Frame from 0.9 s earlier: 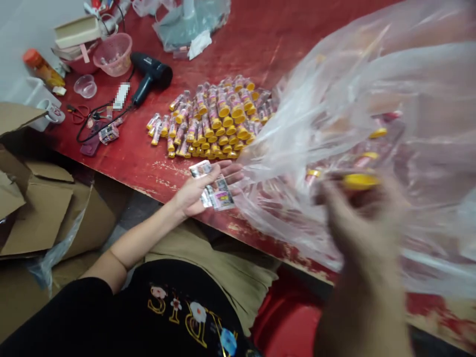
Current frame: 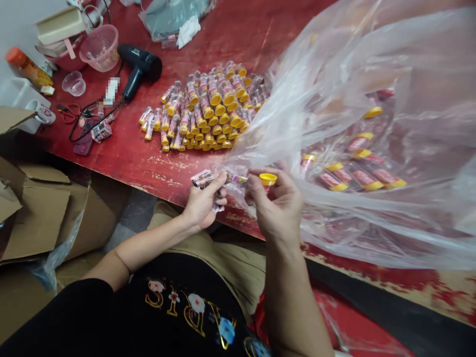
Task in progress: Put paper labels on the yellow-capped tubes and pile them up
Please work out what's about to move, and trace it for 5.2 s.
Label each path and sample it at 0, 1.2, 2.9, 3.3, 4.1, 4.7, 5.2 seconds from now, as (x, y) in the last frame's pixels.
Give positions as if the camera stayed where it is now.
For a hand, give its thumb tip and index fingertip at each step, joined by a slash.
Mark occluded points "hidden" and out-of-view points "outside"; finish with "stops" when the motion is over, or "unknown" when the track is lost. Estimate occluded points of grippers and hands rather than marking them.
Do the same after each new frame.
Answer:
stack of printed labels: (207, 184) (207, 187) (141, 109) (180, 156) (202, 184) (209, 187) (211, 188)
yellow-capped tube: (267, 182) (251, 203) (146, 112) hidden hidden hidden hidden
yellow-capped tube: (340, 172) (340, 172) (340, 172) (366, 159) (260, 191) (268, 191) (289, 201)
left hand: (238, 168)/(223, 179) (244, 178)/(224, 190) (163, 115)/(153, 111) (201, 144)/(201, 138) (228, 168)/(217, 176) (245, 169)/(221, 190) (250, 172)/(224, 191)
right hand: (254, 177)/(253, 174) (258, 216)/(263, 202) (336, 203)/(342, 191) (339, 159)/(319, 164) (234, 179)/(240, 181) (248, 177)/(247, 184) (292, 209)/(308, 192)

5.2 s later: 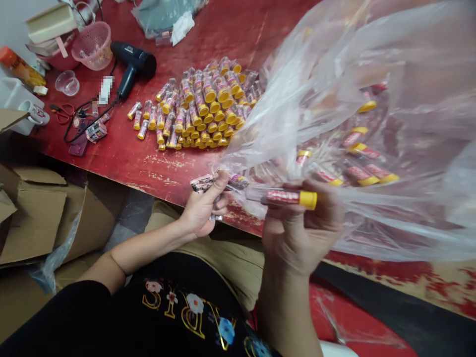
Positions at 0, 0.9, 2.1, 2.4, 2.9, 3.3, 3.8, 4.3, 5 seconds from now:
stack of printed labels: (206, 186) (198, 183) (209, 203) (207, 202) (165, 175) (120, 120) (227, 187) (216, 193) (226, 190)
yellow-capped tube: (283, 197) (255, 214) (241, 198) (239, 199) (186, 169) (128, 110) hidden hidden hidden
yellow-capped tube: (361, 175) (361, 175) (361, 175) (361, 175) (361, 175) (361, 175) (367, 178) (272, 207) (297, 214)
left hand: (243, 170)/(219, 189) (231, 166)/(225, 176) (252, 204)/(234, 179) (246, 204)/(230, 172) (184, 161)/(179, 155) (140, 120)/(136, 116) (246, 182)/(251, 161) (229, 179)/(243, 169) (263, 189)/(249, 191)
right hand: (286, 205)/(301, 188) (264, 220)/(264, 209) (247, 214)/(253, 206) (243, 211)/(248, 205) (220, 198)/(231, 185) (300, 199)/(305, 189) (325, 166)/(326, 172) (243, 198)/(244, 192) (279, 195)/(275, 199)

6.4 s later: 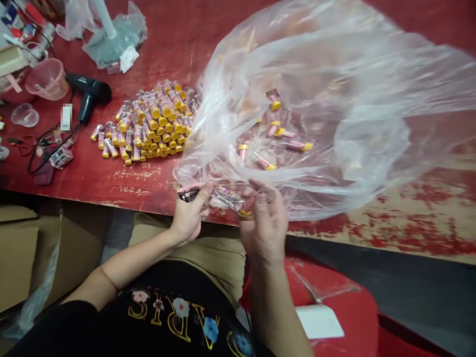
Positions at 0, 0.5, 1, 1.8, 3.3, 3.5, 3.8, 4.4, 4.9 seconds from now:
stack of printed labels: (190, 194) (182, 192) (181, 192) (193, 203) (125, 151) (160, 173) (163, 179) (173, 186) (183, 190)
yellow-capped tube: (238, 205) (235, 215) (242, 212) (210, 193) hidden hidden hidden hidden hidden
yellow-capped tube: (263, 161) (263, 161) (263, 161) (263, 161) (267, 156) (239, 171) (235, 177) (233, 195) (237, 190)
left hand: (221, 184)/(206, 195) (205, 181)/(199, 191) (205, 182)/(198, 193) (225, 206)/(216, 208) (140, 142)/(142, 137) (176, 153)/(182, 154) (177, 156)/(187, 171) (194, 177)/(188, 181) (212, 200)/(200, 194)
right hand: (258, 196)/(248, 191) (230, 221)/(238, 206) (239, 220)/(248, 208) (223, 210)/(228, 197) (252, 148)/(265, 152) (216, 166)/(222, 165) (204, 171)/(210, 173) (204, 186)/(208, 180) (204, 187)/(212, 182)

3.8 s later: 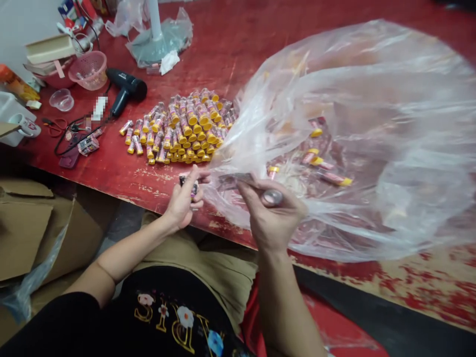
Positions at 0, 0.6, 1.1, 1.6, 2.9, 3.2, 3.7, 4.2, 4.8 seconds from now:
stack of printed labels: (190, 184) (199, 193) (207, 199) (206, 205) (198, 197) (199, 197) (200, 200) (204, 210) (209, 222)
yellow-capped tube: (271, 197) (261, 216) (266, 211) (267, 216) (244, 215) (228, 214) (228, 216) (237, 220) (235, 213)
left hand: (212, 165)/(215, 180) (226, 189)/(214, 191) (239, 216)/(224, 207) (237, 199)/(222, 204) (227, 192)/(211, 203) (229, 197)/(212, 206) (232, 198)/(217, 210) (235, 214)/(219, 223) (249, 230)/(228, 232)
right hand: (235, 185)/(239, 187) (231, 200)/(233, 193) (230, 200)/(237, 197) (244, 195)/(249, 202) (240, 224)/(252, 214) (233, 236)/(238, 215) (231, 236)/(236, 216) (239, 230)/(245, 221) (239, 227)/(246, 221)

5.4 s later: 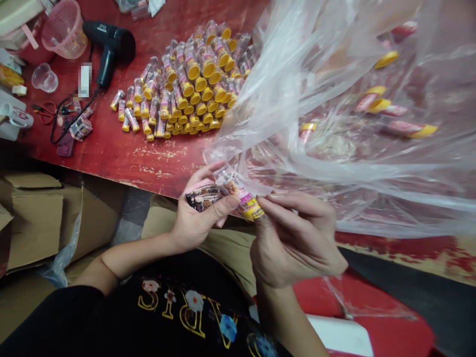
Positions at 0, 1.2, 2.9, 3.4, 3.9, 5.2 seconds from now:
stack of printed labels: (204, 197) (182, 169) (192, 179) (192, 181) (204, 193) (113, 118)
yellow-capped tube: (306, 133) (270, 168) (247, 196) (226, 203) (229, 194) (117, 109)
left hand: (249, 197)/(231, 168) (195, 148)/(201, 140) (220, 160)/(217, 170) (227, 177)/(219, 184) (243, 192)/(233, 191) (137, 116)/(124, 111)
right hand: (247, 203)/(259, 199) (242, 165)/(255, 163) unknown

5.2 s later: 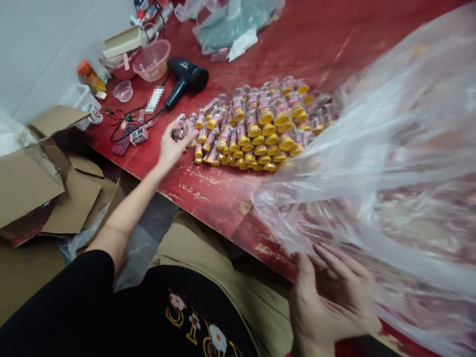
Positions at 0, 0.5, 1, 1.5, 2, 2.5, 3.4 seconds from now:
stack of printed labels: (179, 131) (204, 158) (237, 194) (245, 215) (258, 209) (258, 211) (283, 232)
yellow-capped tube: hidden hidden (341, 230) (297, 233) (350, 246) (430, 285) (358, 255)

